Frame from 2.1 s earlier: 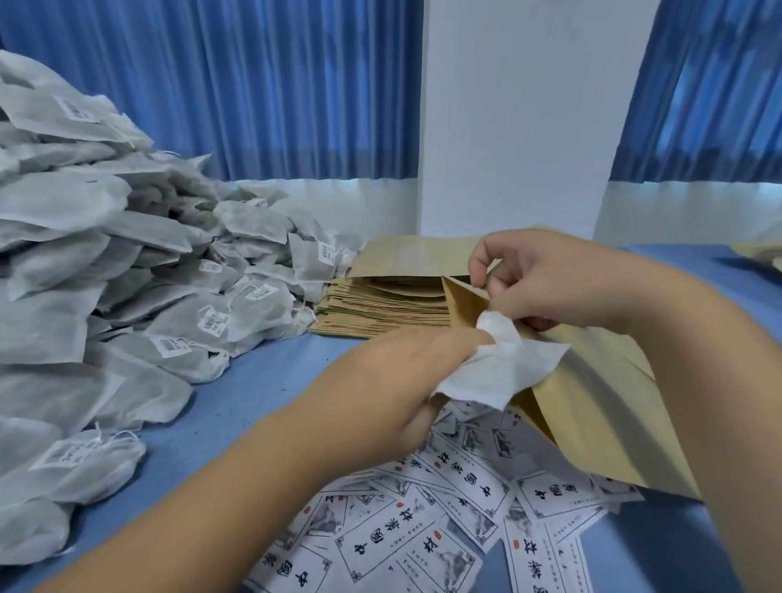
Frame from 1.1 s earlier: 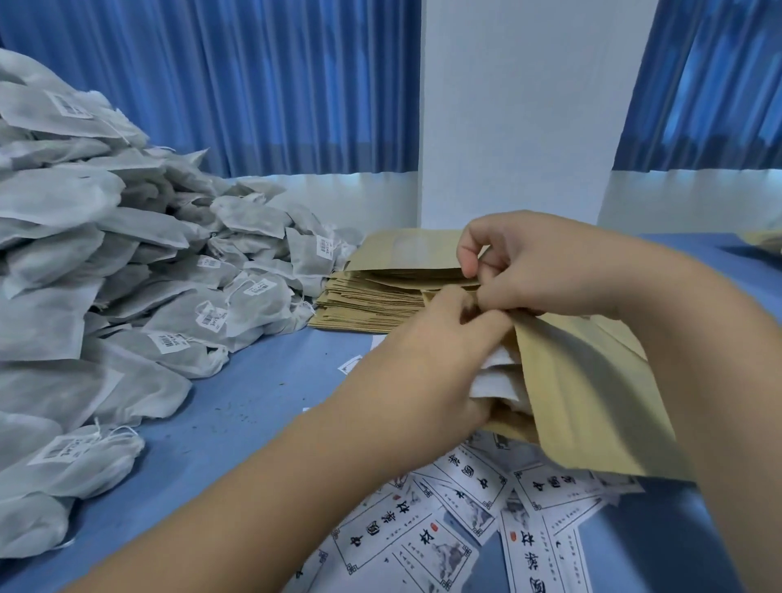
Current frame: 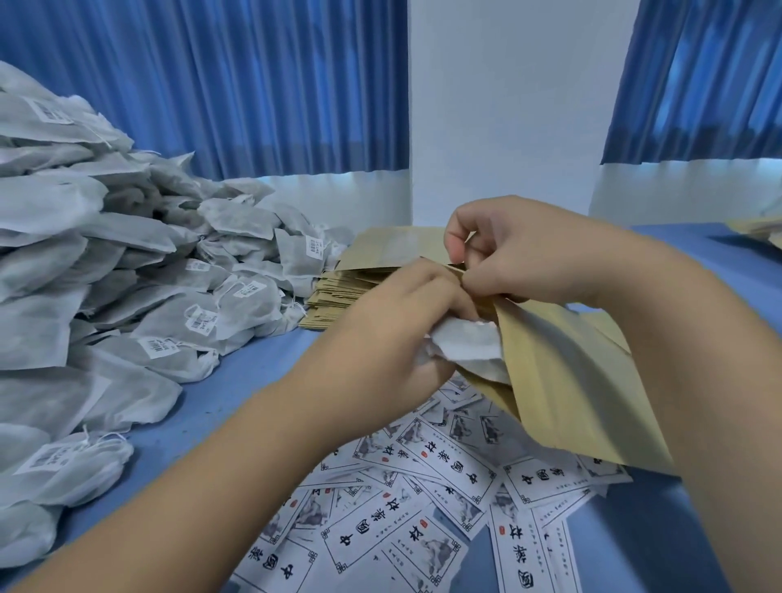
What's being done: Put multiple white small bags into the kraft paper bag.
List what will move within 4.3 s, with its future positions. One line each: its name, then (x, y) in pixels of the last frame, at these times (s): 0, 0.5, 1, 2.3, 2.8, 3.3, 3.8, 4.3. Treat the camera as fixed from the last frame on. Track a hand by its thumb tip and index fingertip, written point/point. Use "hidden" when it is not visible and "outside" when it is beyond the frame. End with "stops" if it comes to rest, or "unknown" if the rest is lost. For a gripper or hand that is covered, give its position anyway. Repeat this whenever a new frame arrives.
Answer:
kraft paper pouch: (577, 381) (569, 380) (552, 389) (528, 400) (535, 393) (535, 398) (536, 398) (551, 387)
small white sachet: (469, 347) (489, 363) (469, 347) hidden hidden hidden hidden hidden
small white sachet: (248, 303) (248, 303) (248, 303) (248, 289) (299, 356) (307, 355) (317, 347) (314, 293)
left hand: (443, 347)/(469, 318) (460, 339)/(475, 330) (463, 357)/(439, 376) (276, 318)/(280, 299) (285, 373)/(286, 368) (296, 373)/(287, 351) (338, 357)/(308, 353) (308, 320)/(293, 272)
right hand: (468, 287)/(456, 268) (452, 299)/(440, 281) (449, 296)/(434, 281) (442, 309)/(424, 304) (446, 300)/(430, 295) (448, 304)/(430, 302) (445, 305)/(430, 304) (463, 296)/(445, 291)

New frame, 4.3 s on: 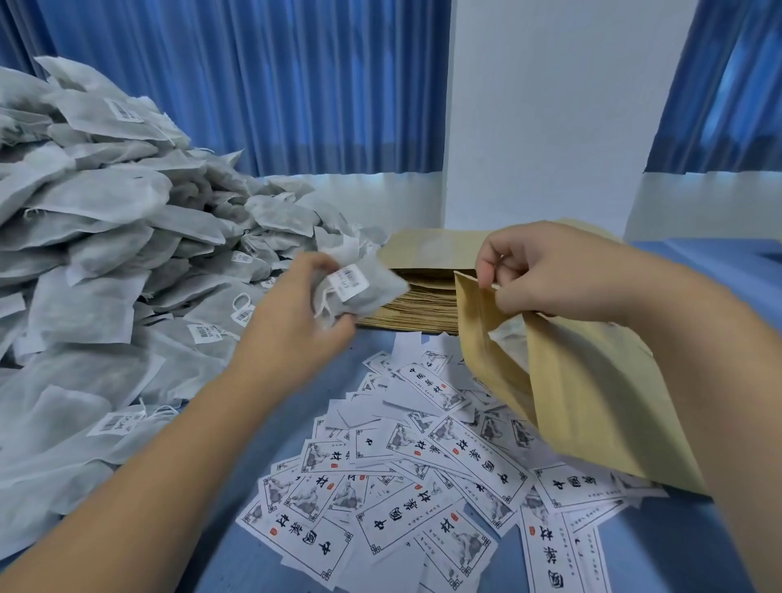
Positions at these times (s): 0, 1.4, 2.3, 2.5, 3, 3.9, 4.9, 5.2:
kraft paper pouch: (589, 394) (581, 412) (570, 419) (567, 411) (562, 410) (580, 409) (584, 410) (615, 429)
small white sachet: (357, 289) (469, 356) (463, 334) (473, 367) (473, 367) (473, 367) hidden hidden
small white sachet: (230, 311) (230, 311) (230, 311) (230, 311) (243, 310) (484, 356) (498, 318) (531, 335)
left hand: (349, 314)/(338, 268) (489, 364)/(475, 335) (484, 380)/(498, 387) (414, 324)/(442, 328) (261, 342)/(275, 326) (449, 335)/(479, 331) (492, 395)/(519, 376) (532, 411)/(552, 420)
right hand: (502, 299)/(485, 294) (477, 320)/(463, 307) (467, 307)/(456, 302) (471, 307)/(462, 298) (471, 308)/(458, 303) (470, 306)/(458, 298) (501, 289)/(482, 280) (528, 292)/(521, 278)

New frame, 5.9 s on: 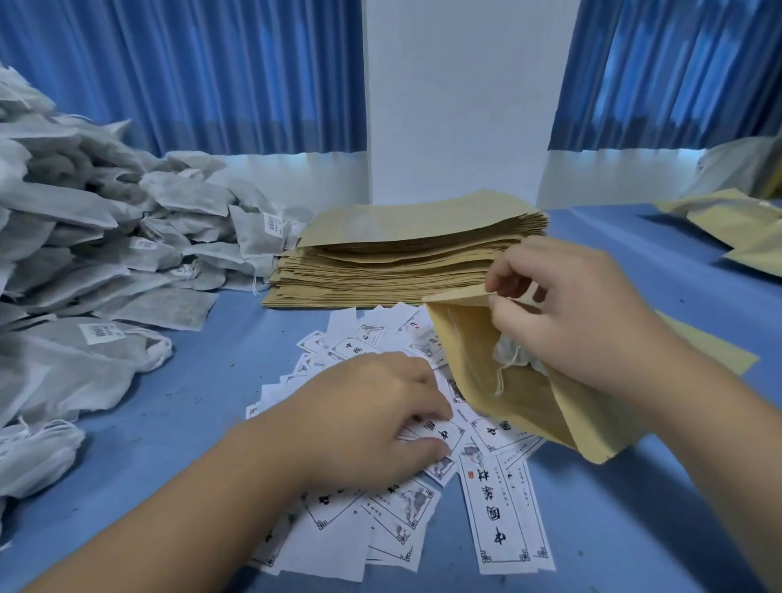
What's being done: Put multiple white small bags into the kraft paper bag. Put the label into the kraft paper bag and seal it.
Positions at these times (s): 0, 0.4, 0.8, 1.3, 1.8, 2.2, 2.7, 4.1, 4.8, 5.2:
kraft paper pouch: (586, 391) (615, 397) (640, 394) (675, 400) (663, 395) (672, 396) (676, 394) (674, 360) (658, 351) (664, 345)
printed paper label: (437, 428) (450, 411) (551, 400) hidden hidden hidden (595, 379) hidden hidden hidden
left hand: (454, 435)/(460, 405) (449, 395)/(448, 406) (494, 370)/(515, 373) (602, 347)/(583, 373) (574, 416)/(575, 413) (558, 373)/(565, 382) (551, 321)/(546, 297) (552, 387)/(596, 351) (638, 459)/(601, 384) (644, 460)/(591, 426)
right hand: (494, 302)/(490, 299) (538, 304)/(538, 313) (547, 297)/(547, 305) (562, 289)/(565, 294) (568, 291)/(567, 297) (570, 288)/(569, 294) (570, 311)/(568, 308) (714, 462)/(636, 384) (670, 469)/(623, 404) (694, 449)/(745, 487)

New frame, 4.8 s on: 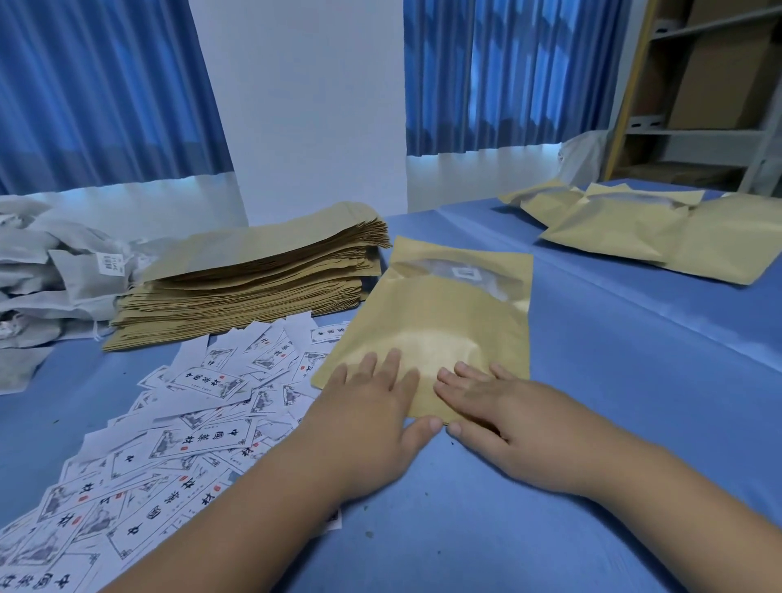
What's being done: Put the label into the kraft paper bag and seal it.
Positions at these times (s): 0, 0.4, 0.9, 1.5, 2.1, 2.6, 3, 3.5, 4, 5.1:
kraft paper pouch: (442, 328) (442, 322) (440, 320) (439, 322) (442, 322) (436, 324) (431, 325) (432, 323) (439, 321) (530, 301)
left hand: (433, 419)/(416, 362) (434, 418)/(409, 400) (332, 363)/(342, 354) (347, 369)/(358, 364) (362, 380)/(370, 376) (399, 374)/(390, 379) (392, 384)/(401, 375) (419, 383)/(417, 385) (372, 371)/(382, 369) (391, 309)/(384, 295)
right hand: (447, 421)/(425, 376) (467, 400)/(496, 421) (499, 355)/(496, 376) (499, 374)/(498, 378) (471, 382)/(482, 380) (471, 375)/(486, 384) (484, 375)/(490, 388) (478, 383)/(478, 387) (478, 363)/(488, 376) (556, 325)/(555, 286)

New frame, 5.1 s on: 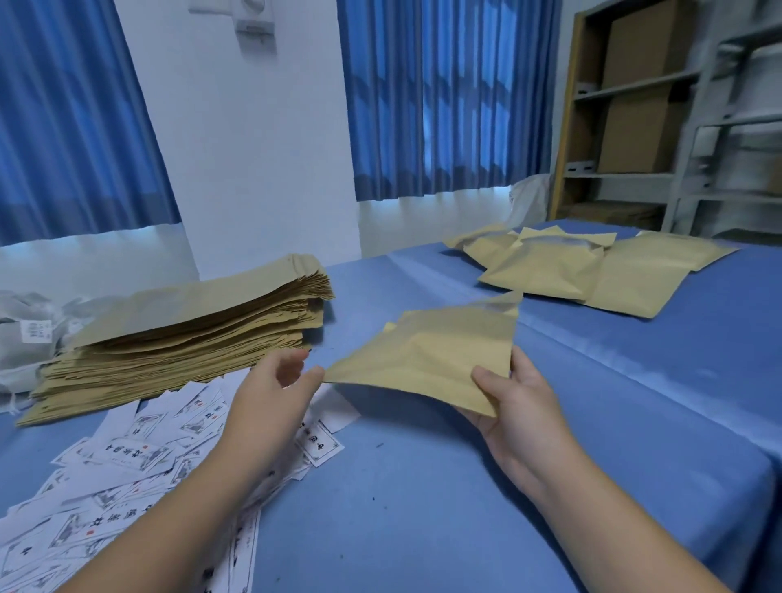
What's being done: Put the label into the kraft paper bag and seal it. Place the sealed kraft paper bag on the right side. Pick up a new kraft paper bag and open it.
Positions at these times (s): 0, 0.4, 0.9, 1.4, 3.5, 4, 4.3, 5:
kraft paper pouch: (440, 352) (503, 294) (646, 220) (421, 280) stops
kraft paper pouch: (202, 301) (202, 301) (202, 301) (202, 301) (274, 294) (277, 353) (213, 365) (241, 388)
left hand: (318, 365)/(311, 351) (427, 318)/(429, 324) (560, 243)/(554, 252) (455, 303)/(466, 302) (54, 390)/(77, 384) (55, 402)/(95, 423) (83, 406)/(99, 394) (127, 399)/(139, 390)
right hand: (468, 372)/(465, 335) (527, 339)/(530, 290) (666, 272)/(701, 257) (522, 316)/(515, 315) (277, 313)/(266, 302) unknown

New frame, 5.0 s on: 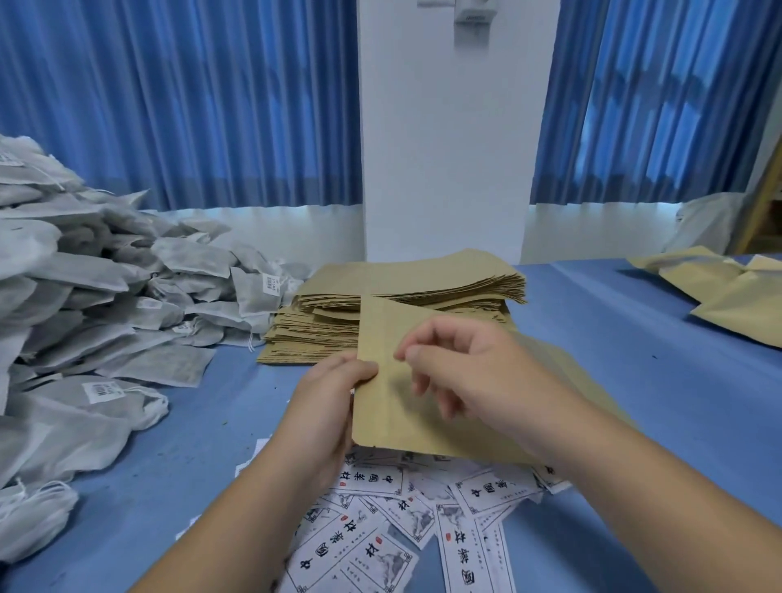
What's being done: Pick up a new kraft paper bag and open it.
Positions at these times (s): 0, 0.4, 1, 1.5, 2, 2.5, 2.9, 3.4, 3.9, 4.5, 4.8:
kraft paper pouch: (483, 385) (536, 424) (554, 431) (552, 435) (551, 446) (545, 460) (533, 472) (520, 458) (476, 407) (479, 406) (475, 426)
left hand: (376, 367)/(389, 361) (409, 364)/(426, 378) (429, 385)/(445, 408) (426, 390)/(447, 414) (462, 395)/(452, 425) (468, 431)/(489, 428) (449, 444)/(472, 429) (421, 429)/(430, 396) (404, 393)/(409, 363) (387, 399)/(404, 394) (408, 407)/(412, 396)
right hand: (404, 353)/(400, 367) (405, 356)/(420, 397) (410, 363)/(441, 414) (411, 369)/(446, 416) (420, 396)/(441, 418) (447, 413)/(465, 424) (468, 404)/(485, 410) (448, 398)/(458, 387) (543, 336)/(551, 342) (573, 339)/(583, 377) (479, 353)/(478, 325)

